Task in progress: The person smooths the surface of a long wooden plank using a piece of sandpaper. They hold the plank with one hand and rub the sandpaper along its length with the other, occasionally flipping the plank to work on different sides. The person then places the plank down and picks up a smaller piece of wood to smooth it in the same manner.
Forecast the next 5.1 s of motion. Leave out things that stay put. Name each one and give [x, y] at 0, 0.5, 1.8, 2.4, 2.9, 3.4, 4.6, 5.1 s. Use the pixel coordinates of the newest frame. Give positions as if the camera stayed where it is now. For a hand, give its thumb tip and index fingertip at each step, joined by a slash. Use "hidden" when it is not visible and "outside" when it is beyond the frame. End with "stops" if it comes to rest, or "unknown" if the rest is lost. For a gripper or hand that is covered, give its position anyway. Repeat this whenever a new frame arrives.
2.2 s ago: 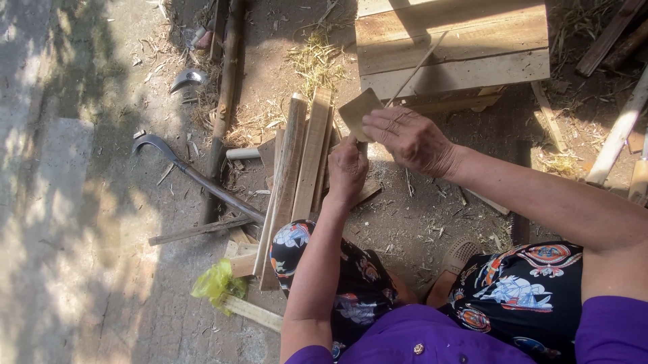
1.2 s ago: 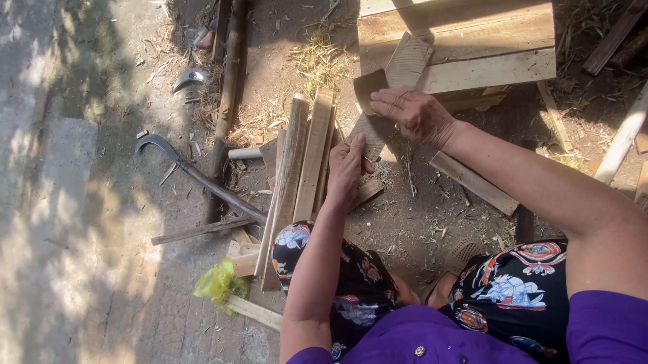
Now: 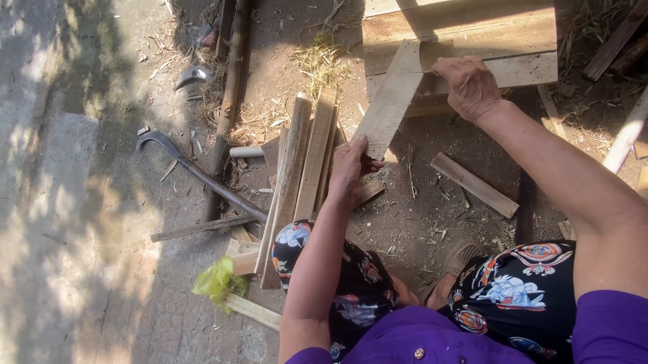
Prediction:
curled piece of sandpaper: [435, 56] [415, 62] [373, 92] [421, 56] [448, 38] [397, 114] [422, 72] [414, 74]
wide pale wooden plank: [391, 101] [389, 103] [384, 99] [393, 102] [395, 101] [382, 93] [383, 116] [386, 115]
left hand: [361, 136]/[367, 145] [358, 136]/[366, 148] [350, 136]/[356, 136] [358, 140]/[365, 144] [368, 146]/[370, 148] [375, 150]/[375, 144] [354, 137]/[354, 132] [357, 141]/[360, 141]
right hand: [442, 76]/[430, 73] [425, 85]/[408, 79] [394, 100]/[383, 103] [435, 73]/[422, 78] [465, 53]/[453, 52] [420, 110]/[405, 101] [434, 87]/[424, 94] [416, 94]/[409, 96]

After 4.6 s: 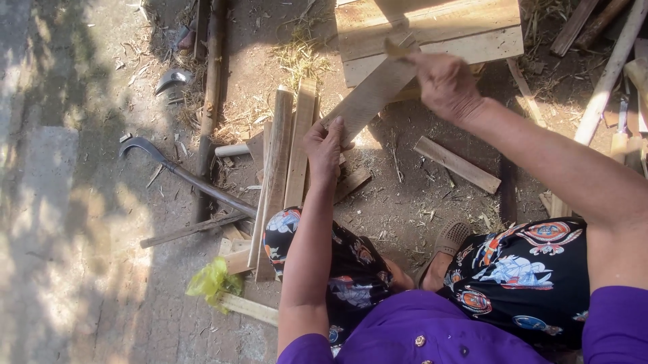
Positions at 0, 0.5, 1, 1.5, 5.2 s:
curled piece of sandpaper: [401, 51] [394, 55] [367, 59] [357, 95] hidden
wide pale wooden plank: [367, 98] [369, 98] [374, 91] [380, 87] [262, 146]
left hand: [339, 121]/[340, 117] [343, 125]/[346, 126] [348, 127]/[347, 126] [348, 125]/[347, 124] [262, 175]/[248, 166]
right hand: [414, 65]/[405, 73] [397, 75]/[390, 78] [385, 70]/[376, 72] [381, 98]/[370, 98] unknown

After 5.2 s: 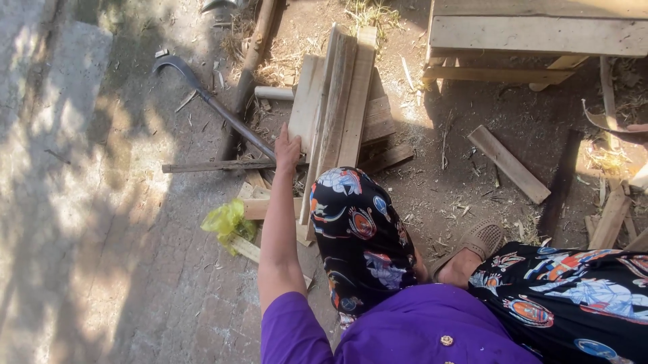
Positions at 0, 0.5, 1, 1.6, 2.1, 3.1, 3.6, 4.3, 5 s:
curled piece of sandpaper: hidden [601, 152] [517, 183] [510, 186] [550, 166] [514, 172] [521, 164] [568, 191] [550, 197]
narrow wooden slat: [509, 164] [509, 164] [504, 156] [506, 159] [546, 138] [559, 130] [571, 128] [578, 125] [573, 123]
left hand: [299, 136]/[285, 123] [334, 111]/[320, 87] [441, 144]/[449, 121] [444, 136]/[450, 115] [269, 191]/[262, 181] [467, 182]/[470, 167] [470, 189]/[471, 177] [530, 169]/[518, 147] [536, 151]/[526, 136]

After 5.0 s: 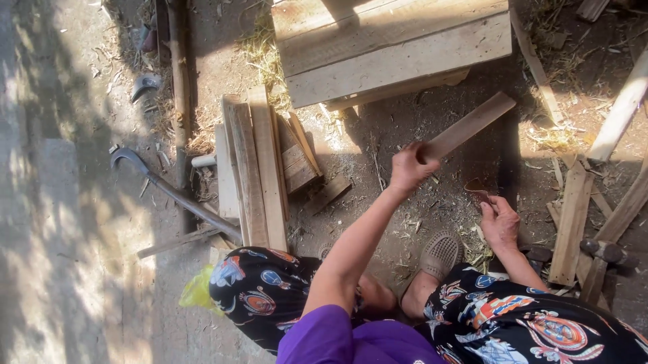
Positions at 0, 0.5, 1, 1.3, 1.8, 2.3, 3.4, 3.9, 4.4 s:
curled piece of sandpaper: [480, 199] [499, 194] [541, 202] [547, 208] [569, 191] [326, 163] [337, 170] [321, 182] [323, 193]
narrow wooden slat: [465, 128] [323, 134] [306, 132] [306, 128] [299, 134] [332, 172] [351, 174] [335, 199] [347, 198]
left hand: [439, 165]/[428, 149] [312, 137]/[310, 115] [302, 125]/[301, 113] [302, 127]/[293, 110] [298, 127]/[291, 115] [343, 176]/[337, 182] [309, 186]/[301, 178] [246, 214]/[289, 188] [273, 205]/[298, 187]
right hand: [485, 203]/[486, 197] [505, 203]/[507, 196] [553, 213]/[555, 206] [562, 225]/[564, 215] [598, 208]/[603, 193] [345, 180]/[323, 176] [352, 183]/[337, 180] [335, 203]/[319, 201] [336, 213]/[314, 213]

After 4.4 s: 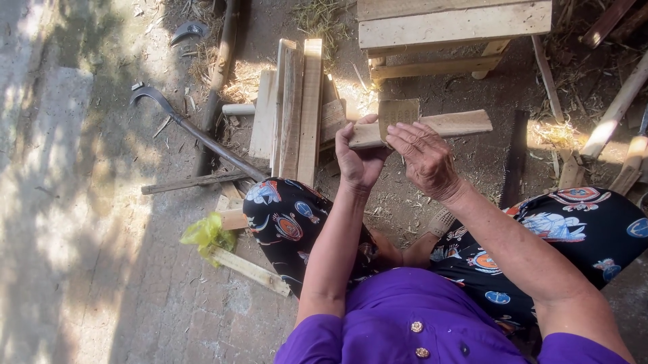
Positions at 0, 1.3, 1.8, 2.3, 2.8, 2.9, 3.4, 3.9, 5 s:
curled piece of sandpaper: [399, 119] [424, 118] [440, 111] [474, 81] [426, 111] [462, 80] [472, 63] [442, 27] [425, 7]
narrow wooden slat: [419, 128] [422, 135] [441, 135] [431, 126] [435, 119] [430, 124] [422, 116] [388, 64] [394, 53]
left hand: [347, 123]/[371, 115] [352, 110]/[383, 124] [394, 148]/[396, 122] [394, 146]/[385, 112] [399, 146]/[385, 107] [402, 148]/[384, 107] [395, 141]/[379, 105] [366, 97]/[359, 72] [359, 73]/[374, 74]
right hand: [403, 144]/[386, 136] [424, 142]/[412, 130] [452, 133]/[438, 123] [468, 103]/[462, 98] [427, 135]/[419, 132] [461, 97]/[453, 95] [466, 90]/[462, 86] [445, 41]/[437, 40] [420, 25]/[412, 27]

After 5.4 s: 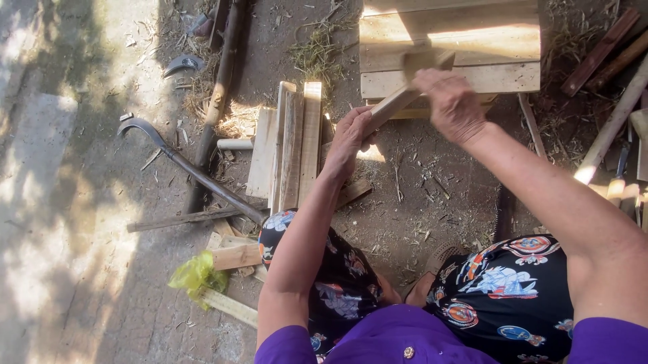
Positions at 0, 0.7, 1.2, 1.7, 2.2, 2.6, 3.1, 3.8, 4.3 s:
curled piece of sandpaper: [419, 65] [448, 49] [432, 63] [431, 68] [442, 50] [447, 46] [433, 59] [370, 106] [396, 73]
narrow wooden slat: [405, 95] [411, 97] [412, 99] [402, 94] [401, 96] [401, 94] [391, 100] [399, 89] [398, 89]
left hand: [370, 113]/[379, 111] [369, 121]/[379, 115] [368, 122]/[378, 115] [380, 132]/[361, 92] [377, 138]/[348, 91] [375, 137]/[347, 92] [377, 134]/[345, 98] [359, 130]/[356, 104] [364, 127]/[356, 101]
right hand: [423, 80]/[412, 80] [463, 71]/[444, 59] [444, 78]/[430, 74] [434, 83]/[423, 79] [444, 64]/[439, 74] [460, 62]/[445, 65] [441, 72]/[432, 80] [389, 122]/[375, 116] [408, 89]/[395, 83]

